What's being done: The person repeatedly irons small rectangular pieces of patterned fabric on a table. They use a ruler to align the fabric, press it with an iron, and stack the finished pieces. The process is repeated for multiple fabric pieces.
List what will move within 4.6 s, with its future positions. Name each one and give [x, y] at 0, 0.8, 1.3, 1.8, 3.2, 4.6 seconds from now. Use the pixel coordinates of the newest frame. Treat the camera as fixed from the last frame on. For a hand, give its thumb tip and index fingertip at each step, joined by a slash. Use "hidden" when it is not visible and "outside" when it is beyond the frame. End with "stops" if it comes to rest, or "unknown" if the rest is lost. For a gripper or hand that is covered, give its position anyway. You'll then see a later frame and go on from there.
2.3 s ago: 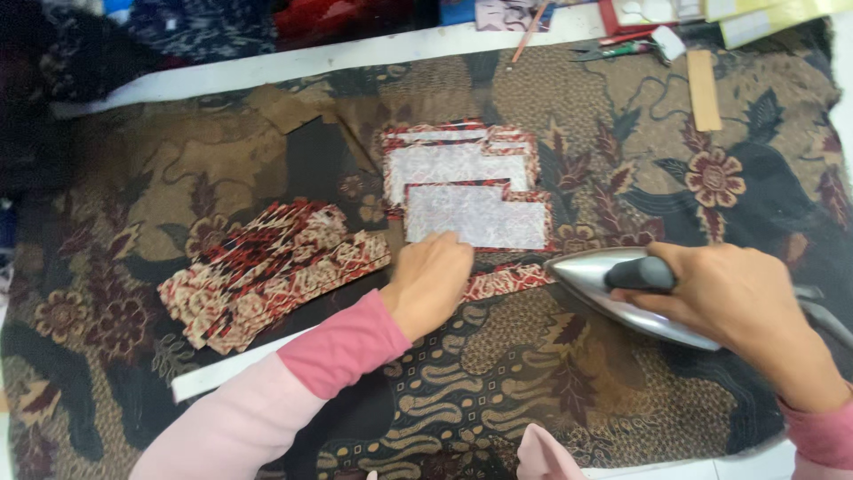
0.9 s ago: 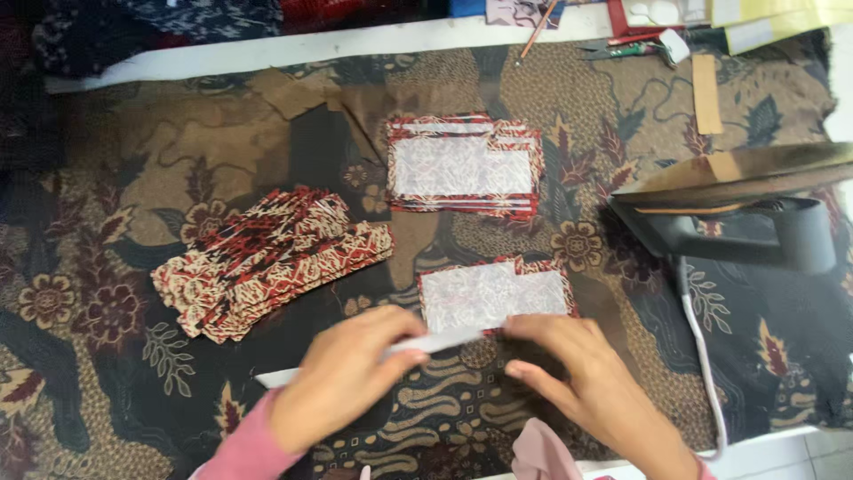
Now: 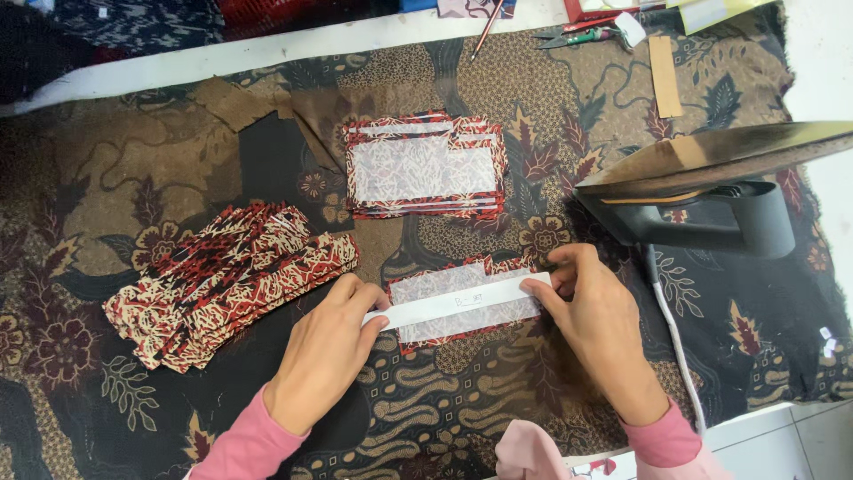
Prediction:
white paper ruler strip: [457, 301] [450, 306] [455, 288] [452, 298] [445, 288] [444, 285]
red patterned fabric piece with white lining: [462, 304] [457, 289] [465, 292] [457, 290] [458, 288] [466, 278]
left hand: [382, 318]/[380, 305] [426, 344]/[428, 327] [409, 316]/[409, 295] [420, 340]/[411, 285] [413, 327]/[425, 307] [410, 294]/[404, 287]
right hand: [529, 284]/[560, 257] [495, 350]/[513, 295] [513, 292]/[522, 267] [509, 309]/[511, 263] [522, 297]/[502, 280] [429, 376]/[439, 273]

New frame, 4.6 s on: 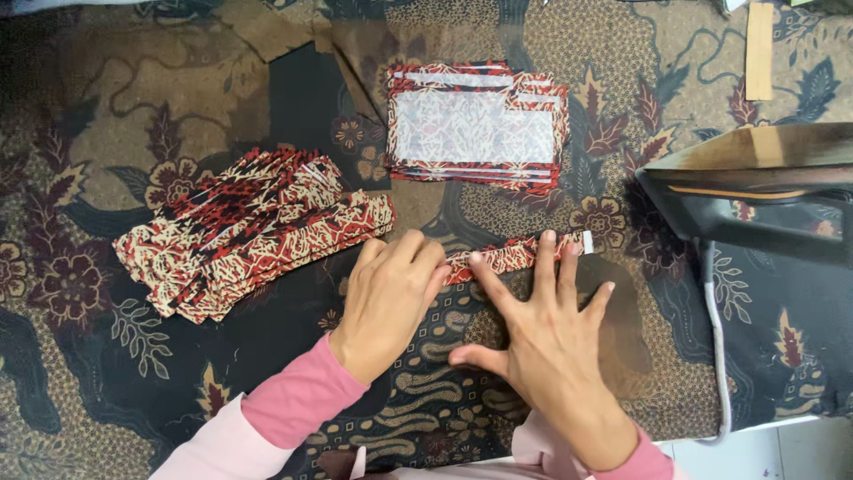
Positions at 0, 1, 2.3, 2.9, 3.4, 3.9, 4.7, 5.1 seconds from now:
grey steam iron: [753, 189] [753, 189] [566, 262] [501, 273] [506, 274] [612, 282] [757, 197] [803, 202]
white paper ruler strip: [486, 264] [256, 337] [348, 324] stops
red patterned fabric piece with white lining: [507, 257] [498, 256] [456, 270] hidden hidden [483, 266] [426, 244] [292, 203]
red patterned fabric piece with white lining: [473, 132] [473, 132] [473, 132] [478, 136] [503, 152] [499, 176] [492, 186] [492, 186]
left hand: [445, 268]/[439, 261] [382, 348]/[397, 315] [427, 294]/[447, 271] [449, 181]/[446, 176] [484, 202]/[463, 171] [478, 241]/[465, 234] [378, 257]/[376, 228] [283, 252]/[277, 235]
right hand: [455, 355]/[477, 249] [448, 355]/[464, 250] [536, 294]/[596, 273] [481, 317]/[509, 275] [478, 311]/[510, 275] [575, 295]/[620, 270] [792, 231]/[777, 216] [607, 289]/[614, 260]

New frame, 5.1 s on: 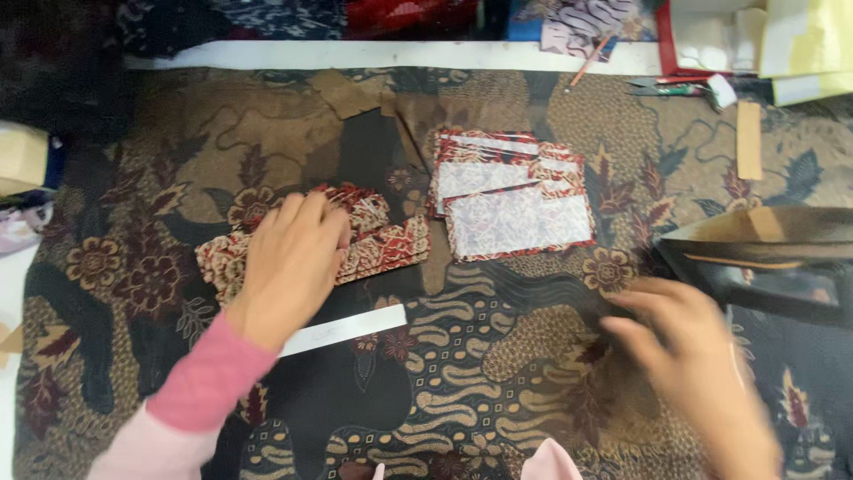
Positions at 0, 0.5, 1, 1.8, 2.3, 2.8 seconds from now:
white paper ruler strip: [327, 333] [365, 330] [562, 319] [547, 298] [533, 293] [544, 282]
red patterned fabric piece with white lining: [518, 221] [531, 281] [539, 316] [535, 315] [526, 302] [528, 298]
left hand: [340, 260]/[338, 244] [370, 341]/[367, 327] [463, 327]/[465, 309] [445, 321]/[464, 310] [473, 355]/[479, 336] [469, 339]/[479, 324]
right hand: [623, 331]/[630, 305] [552, 345]/[545, 315] [604, 342]/[624, 317] [599, 346]/[585, 326] [543, 382]/[569, 324] [570, 335]/[574, 324]

